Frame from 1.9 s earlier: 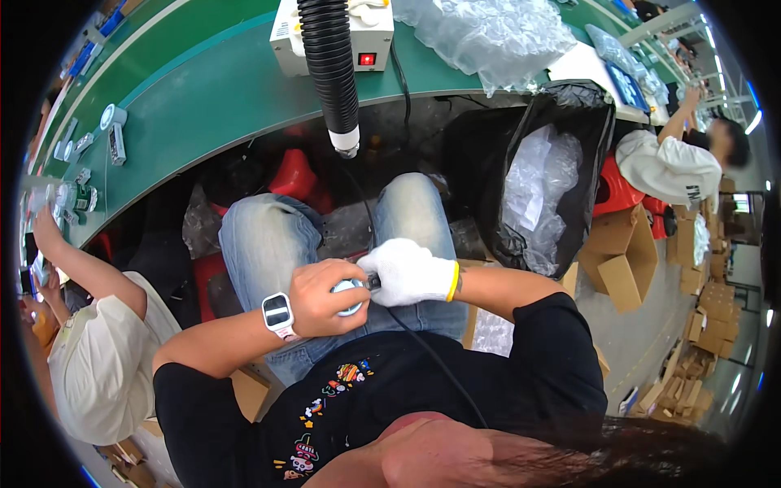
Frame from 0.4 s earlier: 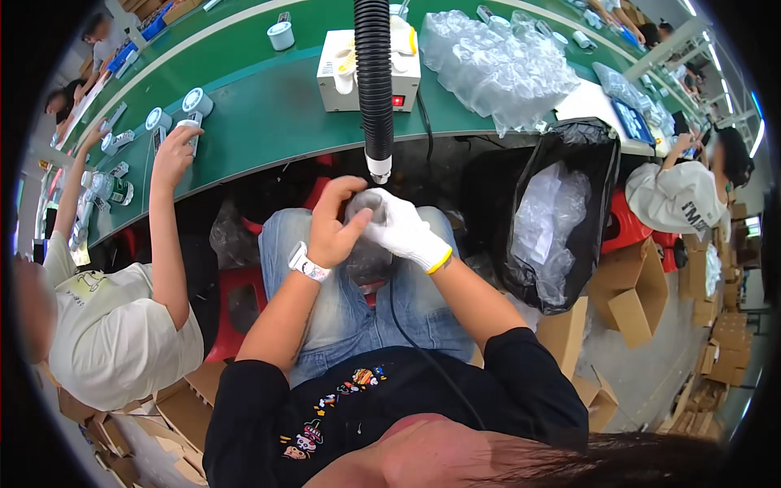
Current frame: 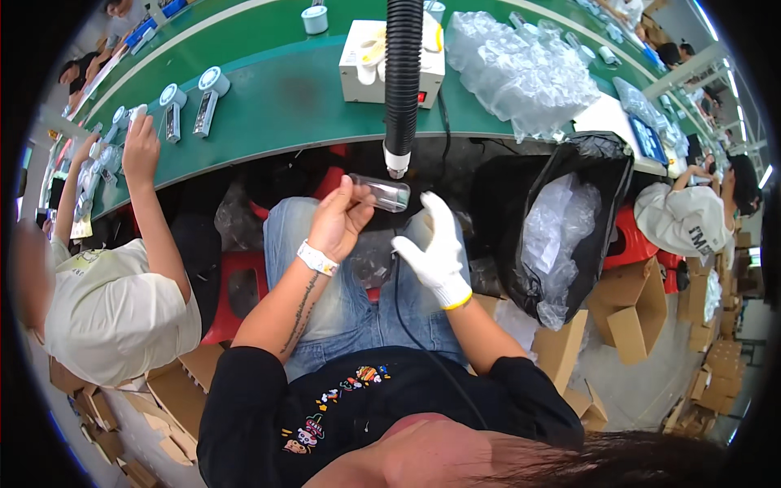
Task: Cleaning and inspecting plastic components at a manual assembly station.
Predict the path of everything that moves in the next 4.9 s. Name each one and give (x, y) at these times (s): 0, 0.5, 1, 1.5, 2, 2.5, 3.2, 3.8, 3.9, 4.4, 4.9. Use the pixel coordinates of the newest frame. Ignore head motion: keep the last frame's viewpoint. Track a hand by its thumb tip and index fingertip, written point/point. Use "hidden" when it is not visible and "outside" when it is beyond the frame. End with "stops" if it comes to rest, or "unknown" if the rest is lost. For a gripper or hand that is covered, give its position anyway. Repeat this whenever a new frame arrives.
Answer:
light blue handheld fan: (210, 96) (202, 90) (346, 171) (377, 225) (368, 251) (370, 249) (311, 14) (328, 16) stops
clear plastic handle cover: (379, 193) (385, 180) (393, 218) (398, 227) (391, 242) (395, 236) (312, 1) (330, 2) (330, 2) hidden hidden
clear plastic handle cover: hidden hidden hidden hidden hidden hidden (476, 6) (384, 205) (395, 214) (394, 190) (381, 208)
small clear plastic bag: hidden hidden hidden hidden hidden hidden (475, 11) (375, 208) (382, 226) hidden hidden
left hand: (345, 180)/(356, 188) (238, 104)/(212, 93) (357, 176)/(349, 161) (354, 205)/(349, 174) (352, 236)/(358, 215) (344, 251)/(344, 239) (315, 29)/(300, 14) (350, 178)/(364, 168) (368, 191)/(375, 183) (356, 185)/(370, 195) (180, 114)/(161, 120)
right hand: (405, 230)/(425, 195) (392, 197)/(377, 181) (381, 240)/(398, 198) (397, 229)/(402, 196) (389, 271)/(385, 226) (396, 261)/(395, 234) (496, 18)/(502, 22) (370, 220)/(380, 189) (375, 222)/(383, 195) (404, 223)/(415, 193) (398, 214)/(392, 185)

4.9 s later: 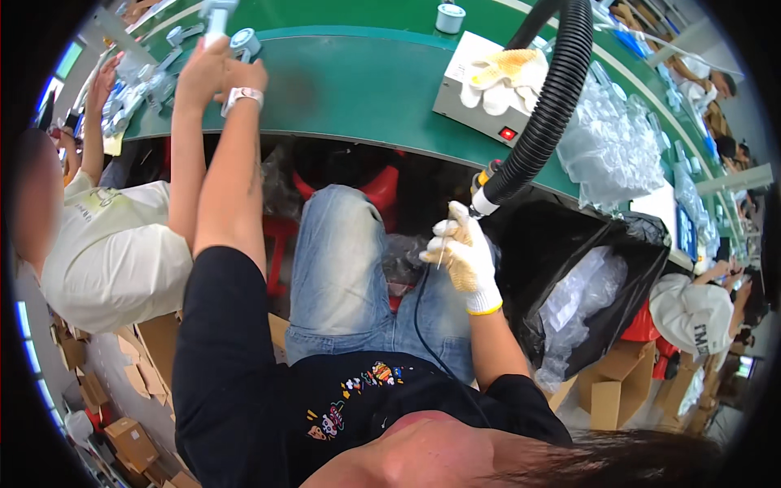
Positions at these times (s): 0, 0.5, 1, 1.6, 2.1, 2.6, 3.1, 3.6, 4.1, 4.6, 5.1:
light blue handheld fan: (244, 49) (441, 147) (445, 190) (431, 235) (434, 270) (453, 259) (422, 1) (474, 26) stops
light blue handheld fan: hidden (309, 50) (309, 50) (309, 50) (309, 50) (309, 50) (309, 50) (309, 50) (309, 50) (309, 50) (369, 98)
clear plastic handle cover: (449, 238) (463, 242) (463, 260) (448, 238) (457, 276) (483, 269) outside (456, 2) (456, 2) (456, 2) hidden
clear plastic handle cover: hidden hidden hidden hidden hidden hidden hidden (460, 221) (471, 231) (449, 207) (455, 227)
small clear plastic bag: hidden hidden hidden hidden hidden hidden hidden (449, 220) (459, 262) hidden hidden
left hand: (254, 59)/(231, 59) (418, 172)/(430, 159) (439, 213)/(434, 195) (394, 196)/(405, 174) (413, 267)/(414, 231) (395, 270)/(393, 226) (432, 14)/outside (415, 196)/(440, 185) (447, 217)/(451, 213) (390, 180)/(384, 170) (374, 105)/(381, 96)
right hand: (453, 241)/(454, 209) (438, 262)/(459, 218) (426, 257)/(447, 228) (492, 227)/(453, 217) (430, 301)/(438, 254) (456, 282)/(465, 262) (576, 86)/(583, 86) (447, 232)/(468, 195) (467, 258)/(479, 233) (433, 215)/(448, 187) (428, 239)/(454, 205)

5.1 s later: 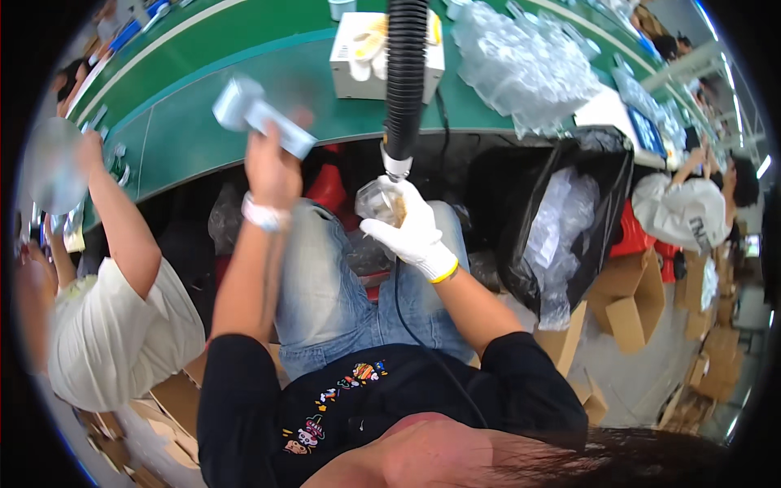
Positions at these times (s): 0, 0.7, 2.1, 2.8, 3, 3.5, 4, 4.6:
light blue handheld fan: (259, 116) (357, 206) (349, 227) (331, 1) stops
clear plastic handle cover: (381, 203) (385, 216) (388, 217) outside stops
clear plastic handle cover: hidden hidden hidden (459, 141) (365, 193) (372, 209) (415, 189) (384, 205)
small clear plastic bag: hidden hidden hidden (454, 141) (365, 196) (369, 218) (574, 201) hidden
left hand: (266, 120)/(272, 108) (362, 215)/(327, 166) (331, 246)/(317, 204) (303, 98)/(308, 86) (329, 173)/(360, 159) (348, 186)/(364, 167) (369, 176)/(371, 175) (331, 195)/(325, 190)
right hand: (365, 225)/(378, 182) (376, 212)/(373, 194) (401, 237)/(405, 202) (472, 146)/(478, 126) (362, 203)/(369, 167) (362, 224)/(373, 185) (543, 217)/(538, 205) (381, 215)/(378, 190)

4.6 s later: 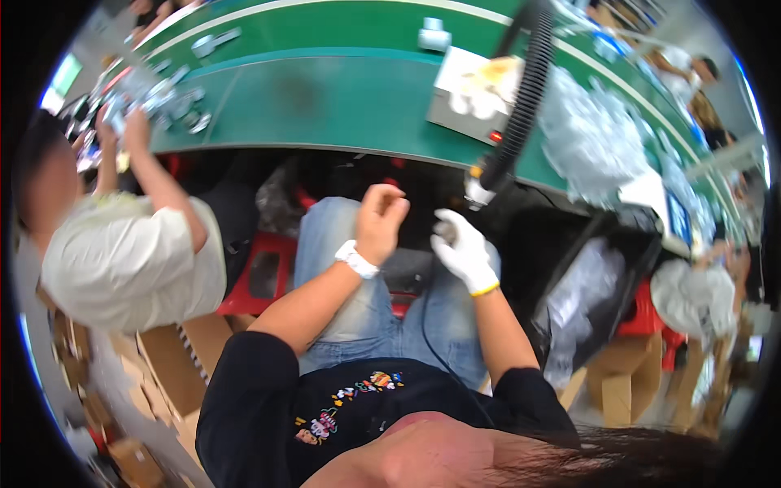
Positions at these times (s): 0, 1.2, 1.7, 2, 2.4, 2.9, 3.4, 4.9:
light blue handheld fan: hidden hidden hidden hidden hidden hidden (354, 72) (416, 192)
clear plastic handle cover: (444, 231) hidden (457, 242) (459, 241) (457, 242) (461, 238) (475, 239) (456, 257)
left hand: (406, 205)/(403, 199) (440, 246)/(438, 241) (440, 248)/(439, 242) (439, 249)/(438, 243) (440, 251)/(439, 244) (435, 206)/(447, 219) (380, 156)/(384, 182) (418, 200)/(421, 189)

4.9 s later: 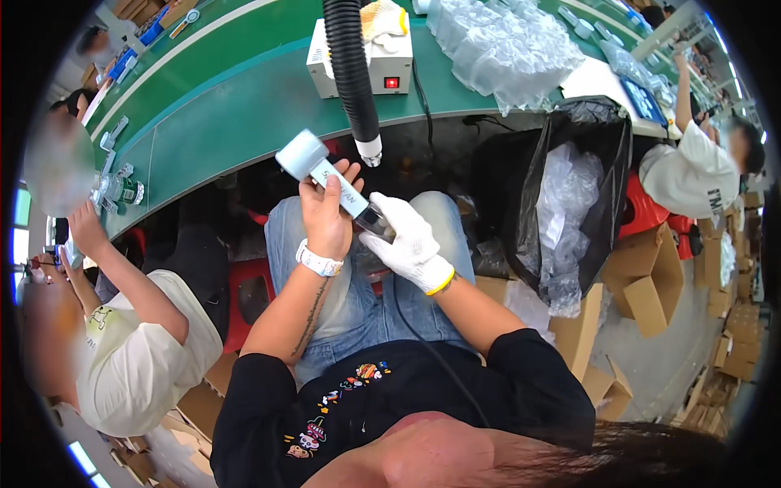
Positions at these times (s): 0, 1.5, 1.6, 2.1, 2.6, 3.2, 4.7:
light blue handheld fan: (322, 173) (349, 192) (263, 134) (261, 18) outside stops
clear plastic handle cover: (375, 223) (380, 145) (277, 121) (261, 10) (269, 2) outside outside
clear plastic handle cover: hidden hidden hidden (493, 67) (360, 194) (377, 178) (413, 189)
small clear plastic bag: hidden hidden hidden (499, 101) (359, 198) (524, 194) hidden
left hand: (336, 179)/(338, 166) (324, 246)/(318, 231) (241, 181)/(233, 164) (269, 37)/(254, 24) (332, 182)/(355, 169) (369, 189)/(357, 171) (287, 115)/(268, 95)
right hand: (366, 237)/(378, 193) (402, 238)/(402, 217) (456, 146)/(467, 128) (505, 81)/(512, 77) (350, 207)/(360, 181) (509, 197)/(480, 195) (417, 201)/(419, 188)

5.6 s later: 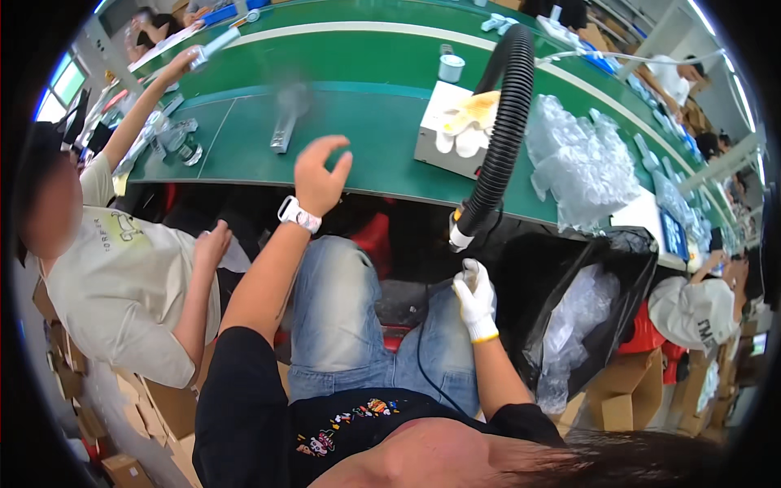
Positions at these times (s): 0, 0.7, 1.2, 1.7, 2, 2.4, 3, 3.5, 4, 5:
light blue handheld fan: (287, 120) (389, 227) (425, 260) (399, 272) (404, 340) (405, 281) (418, 85) stops
clear plastic handle cover: (467, 276) (440, 277) (440, 273) (416, 270) (425, 338) (430, 287) (393, 54) (393, 54) (393, 54) hidden
clear plastic handle cover: hidden hidden hidden hidden hidden hidden (527, 219) (413, 262) (434, 261) (449, 262)
small clear plastic bag: hidden hidden hidden hidden hidden hidden (521, 221) (411, 264) (443, 271) hidden
left hand: (342, 153)/(334, 139) (391, 220)/(374, 199) (408, 245)/(399, 225) (371, 243)/(383, 230) (396, 352)/(400, 310) (371, 308)/(363, 254) (377, 94)/(376, 80) (405, 260)/(409, 233) (445, 272)/(439, 243) (429, 297)/(429, 287)
right hand: (450, 280)/(460, 262) (423, 292)/(439, 256) (414, 286)/(442, 249) (412, 300)/(425, 261) (411, 348)/(407, 328) (436, 299)/(441, 271) (538, 223)/(540, 220) (400, 279)/(411, 252) (421, 279)/(422, 264) (443, 276)/(435, 260)

